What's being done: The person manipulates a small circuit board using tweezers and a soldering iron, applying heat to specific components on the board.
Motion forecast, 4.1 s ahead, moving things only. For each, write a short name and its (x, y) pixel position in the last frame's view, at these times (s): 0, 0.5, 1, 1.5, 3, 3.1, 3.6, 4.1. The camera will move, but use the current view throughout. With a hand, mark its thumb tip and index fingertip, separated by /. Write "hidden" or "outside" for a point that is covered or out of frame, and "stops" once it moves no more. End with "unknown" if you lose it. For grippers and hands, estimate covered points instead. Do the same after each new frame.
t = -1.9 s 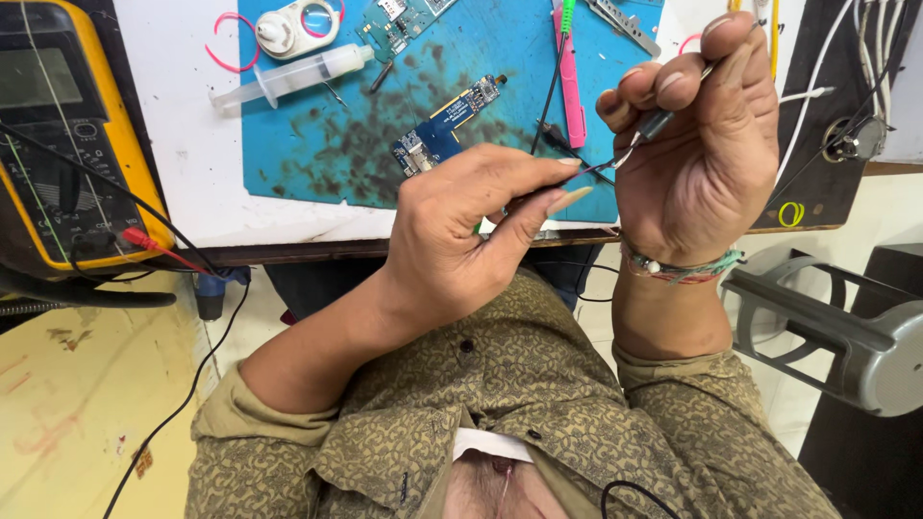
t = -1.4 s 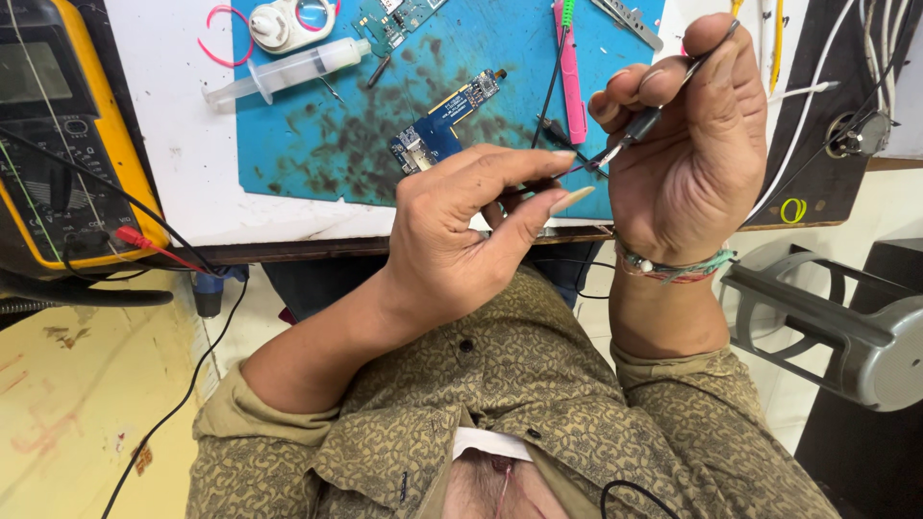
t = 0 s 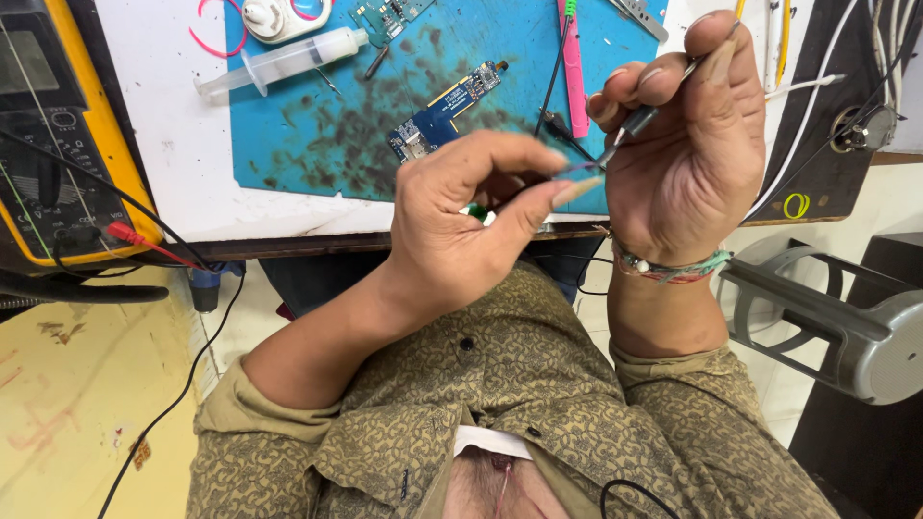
soldering iron element with black collar and cord: (637, 120) (616, 104) (612, 110) (593, 130) (604, 151) (603, 153) (588, 141) (582, 114)
green tapered plastic cord sleeve: (476, 212) (492, 195) (510, 175) (494, 190) hidden hidden (476, 220) (491, 175)
left hand: (566, 187)/(559, 155) (551, 162)/(561, 155) (540, 179)/(560, 143) (540, 175)/(553, 165) (529, 196)/(560, 170) (528, 198)/(559, 172) (544, 196)/(543, 181) (534, 177)/(539, 164)
right hand: (728, 61)/(695, 59) (651, 97)/(647, 57) (640, 105)/(636, 53) (608, 117)/(611, 73) (633, 141)/(607, 121) (631, 142)/(607, 127) (619, 130)/(586, 121) (587, 131)/(589, 83)

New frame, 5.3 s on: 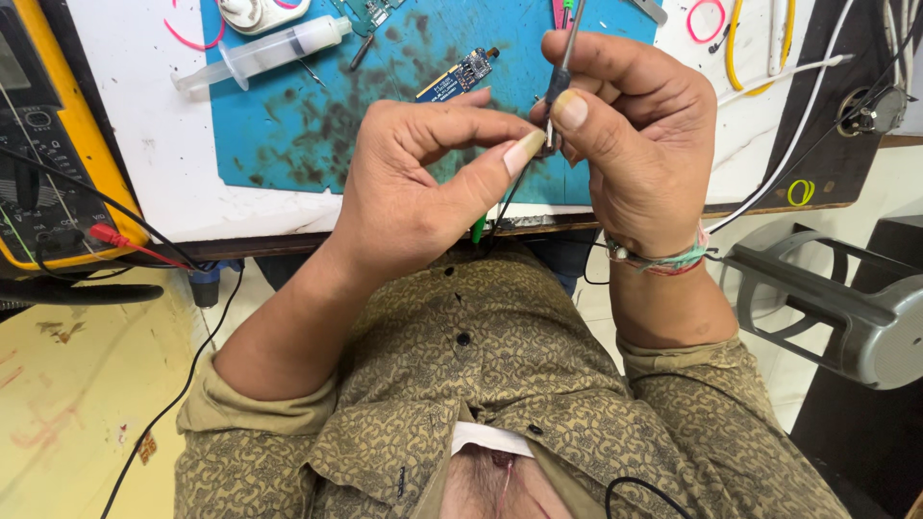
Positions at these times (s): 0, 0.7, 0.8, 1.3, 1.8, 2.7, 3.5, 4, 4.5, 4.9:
soldering iron element with black collar and cord: (558, 87) (502, 60) (503, 64) (502, 60) (514, 68) (523, 74) (504, 80) (499, 80) (501, 86) (493, 82)
green tapered plastic cord sleeve: (477, 229) (458, 159) (456, 160) (459, 207) (463, 225) (460, 226) (449, 216) (449, 213) (445, 223) (438, 220)
left hand: (516, 154)/(537, 144) (505, 127)/(515, 120) (507, 127)/(517, 124) (504, 124)/(513, 122) (498, 134)/(513, 120) (506, 133)/(517, 126) (498, 126)/(515, 120) (495, 125)/(514, 120) (486, 130)/(501, 124) (490, 117)/(488, 113)
right hand: (565, 104)/(562, 60) (539, 111)/(587, 61) (536, 110)/(589, 60) (548, 106)/(611, 85) (554, 108)/(616, 63) (552, 111)/(596, 47) (543, 106)/(581, 62) (539, 109)/(574, 64) (543, 108)/(575, 61) (525, 121)/(584, 71)

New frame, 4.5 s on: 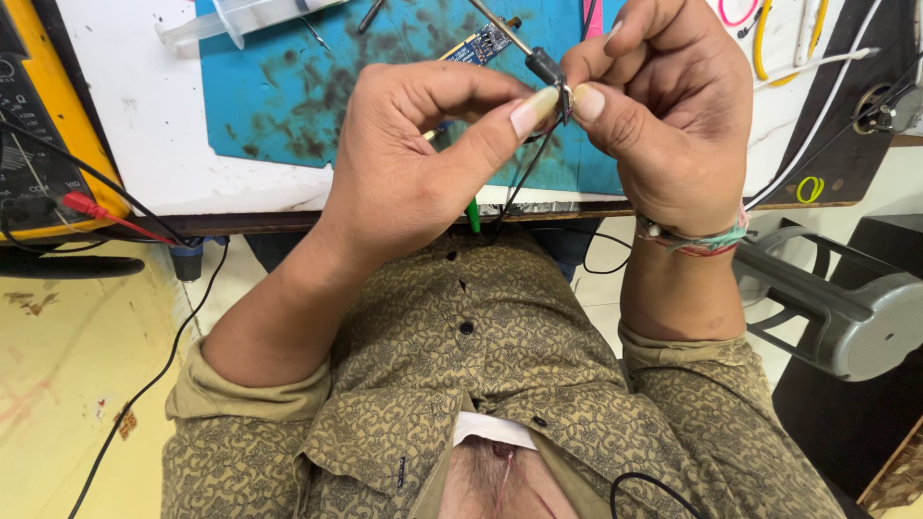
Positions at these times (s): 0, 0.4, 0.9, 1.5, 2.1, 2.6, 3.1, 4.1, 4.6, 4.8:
soldering iron element with black collar and cord: (542, 65) (535, 60) (506, 33) (484, 21) (484, 18) (490, 22) (494, 26) (475, 13) (475, 22) (459, 22)
green tapered plastic cord sleeve: (472, 212) (469, 209) (472, 193) (472, 192) (487, 203) (480, 204) (504, 198) (513, 200) (546, 189) (563, 190)
left hand: (525, 114)/(538, 108) (531, 99)/(525, 94) (497, 76)/(499, 78) (478, 64)/(484, 81) (480, 62)/(487, 80) (483, 66)/(489, 88) (485, 74)/(488, 90) (457, 58)/(473, 68) (458, 81)/(465, 95) (447, 92)/(449, 105)
right hand: (585, 93)/(623, 42) (564, 106)/(635, 54) (498, 145)/(546, 103) (483, 128)/(502, 113) (503, 118)/(511, 107) (497, 132)/(503, 113) (505, 129)/(536, 119) (502, 138)/(523, 115) (538, 133)/(575, 123) (551, 134)/(599, 130)

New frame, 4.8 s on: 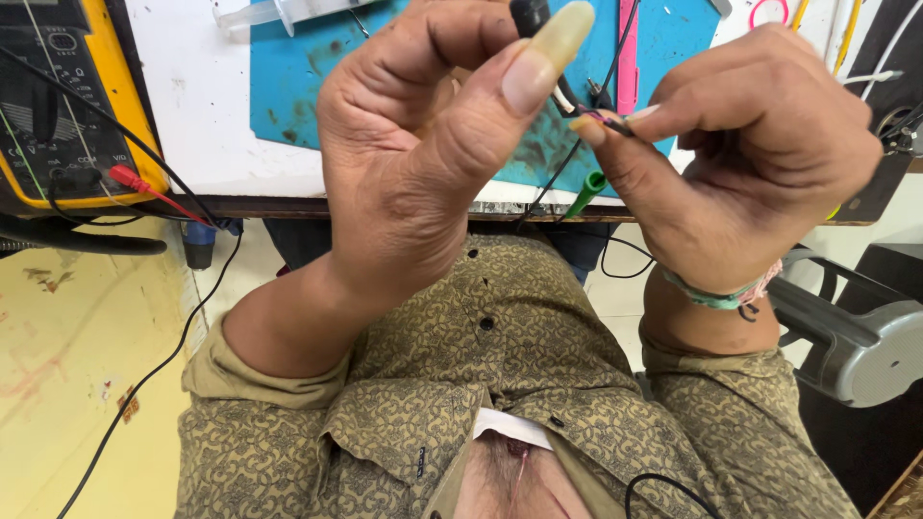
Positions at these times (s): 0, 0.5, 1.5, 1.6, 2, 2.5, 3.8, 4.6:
soldering iron element with black collar and cord: (529, 14) (493, 40) (477, 14) (464, 37) (486, 143) (424, 112) (427, 136) (421, 148)
green tapered plastic cord sleeve: (584, 195) (530, 184) (486, 212) (487, 224) (460, 231) stops
curved metal tweezers: (720, 6) (720, 6) (720, 6) (720, 6) (720, 6) (720, 6) (784, 53) (544, 225)
left hand: (522, 77)/(521, 91) (461, 23)/(476, 29) (479, 57)/(490, 60) (456, 76)/(461, 82) (460, 156)/(489, 131) (429, 117)/(430, 97) (428, 133)/(439, 135) (453, 147)/(449, 145)
right hand: (598, 132)/(647, 130) (512, 102)/(552, 93) (502, 85)/(510, 63) (508, 92)/(513, 73) (506, 159)/(510, 145) (640, 50)/(649, 34) (758, 39)/(769, 37) (523, 207)/(525, 195)

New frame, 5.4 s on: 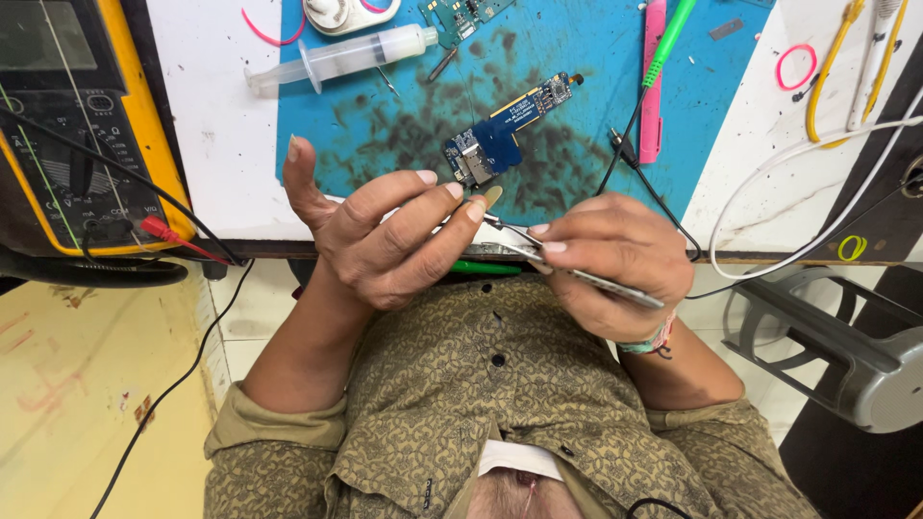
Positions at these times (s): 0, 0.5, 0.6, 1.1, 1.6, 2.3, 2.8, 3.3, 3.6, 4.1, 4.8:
curved metal tweezers: (580, 272) (550, 300) (548, 300) (573, 263) (577, 259) (576, 261) (562, 276) (570, 277) (572, 271) (571, 274) (577, 264)
right hand: (546, 264)/(550, 245) (519, 283)/(533, 259) (517, 287)/(535, 257) (548, 250)/(562, 232) (549, 247)/(564, 230) (548, 253)/(558, 233) (542, 259)/(541, 254) (543, 258)/(554, 252) (544, 254)/(554, 242) (545, 259)/(553, 247) (548, 250)/(557, 238)

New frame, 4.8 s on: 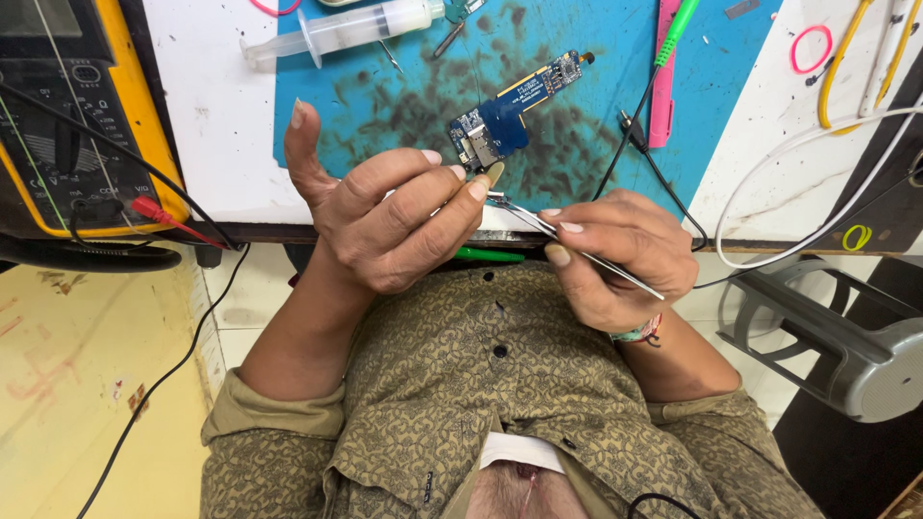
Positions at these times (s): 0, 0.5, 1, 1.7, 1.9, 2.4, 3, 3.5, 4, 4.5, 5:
soldering iron element with black collar and cord: (463, 192) (464, 189) (467, 190) (466, 192) (466, 191) (460, 167) (472, 173) (478, 176) (482, 179) stops
curved metal tweezers: (586, 254) (591, 246) (595, 247) (596, 246) (598, 243) (617, 241) (554, 181) (569, 215) (563, 223) (670, 236) (596, 252)
left hand: (480, 193)/(489, 193) (478, 187)/(487, 188) (477, 186)/(488, 189) (475, 187)/(487, 188) (474, 190)/(487, 188) (459, 165)/(451, 169) (474, 173)/(469, 173) (478, 178)/(485, 173) (472, 184)/(493, 176) stops
right hand: (555, 239)/(565, 226) (561, 238)/(571, 220) (562, 238)/(575, 221) (565, 235)/(573, 222) (569, 234)/(579, 221) (583, 232)/(583, 209) (490, 202)/(507, 170) (506, 206)/(556, 180) (509, 199)/(558, 183) (651, 219)/(604, 190) (565, 260)/(582, 226)

